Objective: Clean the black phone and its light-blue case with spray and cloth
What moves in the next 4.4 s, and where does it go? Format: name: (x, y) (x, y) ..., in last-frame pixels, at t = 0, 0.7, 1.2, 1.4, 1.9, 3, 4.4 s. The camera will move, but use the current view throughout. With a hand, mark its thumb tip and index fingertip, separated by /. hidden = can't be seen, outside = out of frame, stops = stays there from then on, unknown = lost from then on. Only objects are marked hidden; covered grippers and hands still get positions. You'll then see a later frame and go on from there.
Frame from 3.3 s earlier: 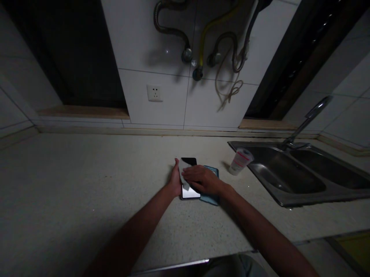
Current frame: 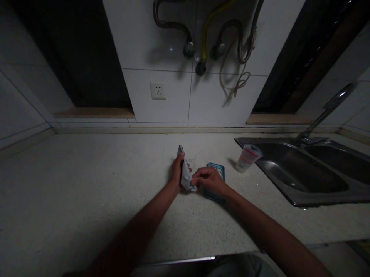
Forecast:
black phone with white back: (183, 164) (189, 178) (198, 187) (194, 181) (194, 182) (193, 179) (186, 173)
small light-grey cloth: (187, 177) (191, 166) (188, 161) (183, 177) (195, 158) (193, 155) (195, 187)
left hand: (183, 153)/(186, 159) (188, 159)/(198, 158) (190, 158)/(203, 160) (181, 153)/(196, 151) (184, 152)/(199, 155) (182, 151)/(196, 153) (175, 150)/(186, 149)
right hand: (190, 183)/(192, 183) (197, 165)/(197, 166) (196, 170)/(189, 166) (192, 184)/(184, 183) (203, 166)/(196, 162) (200, 165)/(191, 158) (203, 183)/(197, 189)

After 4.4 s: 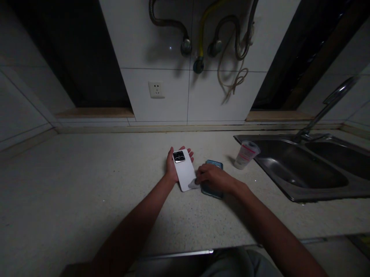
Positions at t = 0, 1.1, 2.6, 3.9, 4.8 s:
black phone with white back: (185, 170) (183, 167) (181, 165) (180, 163) (178, 164)
small light-grey cloth: (194, 184) (183, 183) (189, 181) (192, 180) (197, 165)
left hand: (174, 147)/(185, 147) (172, 149)/(183, 149) (167, 155)/(177, 148) (164, 153)/(175, 147) (161, 146)/(175, 147)
right hand: (202, 180)/(195, 185) (192, 183)/(183, 184) (185, 183)/(186, 175) (189, 177)/(188, 176) (196, 167)/(194, 169)

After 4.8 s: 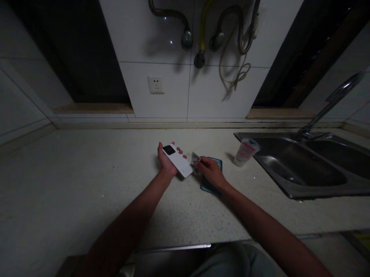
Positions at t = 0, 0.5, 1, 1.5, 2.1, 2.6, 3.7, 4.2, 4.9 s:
black phone with white back: (177, 160) (181, 156) (189, 151) (197, 162) (202, 171) (199, 171) (194, 170) (191, 166) (187, 157)
light-blue phone case: (212, 176) (212, 176) (212, 176) (212, 176) (212, 176) (210, 175) (196, 174) (193, 168) (189, 160)
small light-grey cloth: (196, 162) (191, 162) (203, 153) (221, 161) (223, 167) (218, 173) (209, 170) (210, 162) (223, 162)
left hand: (160, 143)/(174, 144) (172, 140)/(177, 145) (190, 150)/(186, 145) (199, 158)/(195, 151) (206, 166)/(203, 159) (202, 164)/(198, 160) (199, 165)/(194, 152) (196, 162)/(195, 158) (185, 151)/(182, 148)
right hand: (195, 163)/(193, 166) (193, 168)/(187, 159) (201, 156)/(201, 153) (220, 154)/(219, 158) (221, 165)/(225, 168) (213, 163)/(213, 167) (206, 156)/(206, 161) (213, 154)/(211, 154) (193, 173)/(199, 157)

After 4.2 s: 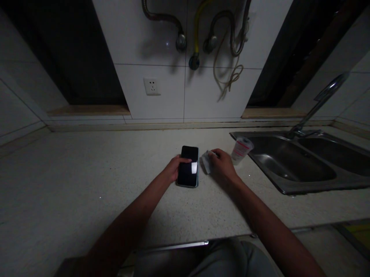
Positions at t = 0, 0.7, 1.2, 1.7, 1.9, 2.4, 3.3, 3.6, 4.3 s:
black phone with white back: (188, 166) (184, 157) (188, 154) (191, 155) (191, 156) (188, 168) (187, 175) stops
light-blue phone case: (189, 168) (185, 159) (189, 157) (191, 157) (191, 157) (188, 170) (187, 176) stops
small light-grey cloth: (206, 162) (217, 161) stops
left hand: (192, 162)/(191, 158) (181, 151)/(179, 149) (172, 144)/(182, 144) (181, 147)/(183, 150) (179, 147)/(180, 150) (185, 152)/(182, 155) (177, 153)/(177, 157) (171, 156)/(170, 160) (173, 157)/(172, 161)
right hand: (209, 154)/(207, 154) (189, 172)/(196, 157) (194, 165)/(198, 162) (196, 163)/(201, 162) (196, 163)/(201, 161) (192, 174)/(197, 176) (200, 165)/(203, 174) (215, 166)/(219, 172) (211, 166)/(213, 172)

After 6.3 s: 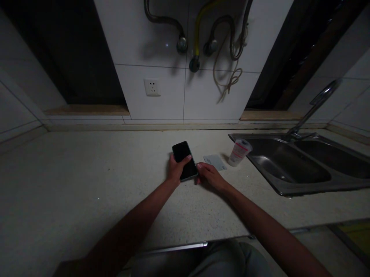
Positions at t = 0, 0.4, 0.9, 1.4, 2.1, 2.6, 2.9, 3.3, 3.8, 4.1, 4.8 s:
black phone with white back: (185, 161) (184, 160) (186, 163) (186, 167) (190, 170) (187, 165) (184, 164) (186, 163) (186, 161) (186, 160) (189, 156)
light-blue phone case: (185, 162) (184, 161) (186, 163) (186, 167) (190, 171) (187, 166) (184, 165) (186, 163) (186, 162) (186, 161) (191, 156)
left hand: (191, 155)/(182, 154) (189, 155)/(181, 153) (186, 153)/(189, 155) (177, 147)/(191, 152) (176, 150)/(198, 156) (169, 151)/(190, 152) (165, 150)/(186, 151) (187, 154)/(185, 156) stops
right hand: (197, 165)/(196, 174) (194, 168)/(193, 167) (198, 165)/(195, 169) (202, 159)/(200, 169) (200, 162)/(200, 170) (197, 165)/(196, 169) (194, 172)/(195, 173) (200, 163)/(200, 170) (201, 163)/(199, 169) (201, 162)/(198, 167) (198, 167)/(197, 166)

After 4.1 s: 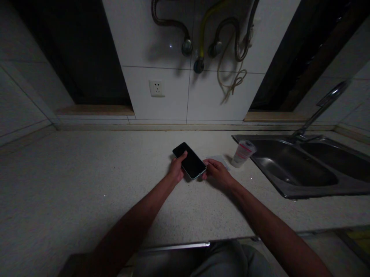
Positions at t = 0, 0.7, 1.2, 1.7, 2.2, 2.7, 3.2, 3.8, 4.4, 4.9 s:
black phone with white back: (189, 160) (193, 156) (194, 157) (193, 157) (190, 162) (192, 169) (192, 172) stops
light-blue phone case: (190, 161) (194, 156) (197, 156) (195, 156) (192, 160) (190, 161) (190, 162) (190, 162) (191, 163) (194, 160)
right hand: (204, 163)/(201, 167) (202, 167)/(201, 166) (202, 172)/(198, 167) (201, 175)/(194, 162) (200, 177)/(193, 165) (199, 176)/(195, 166) (200, 181)/(195, 166) (203, 179)/(196, 168) (206, 175)/(198, 167) (203, 173)/(198, 163)

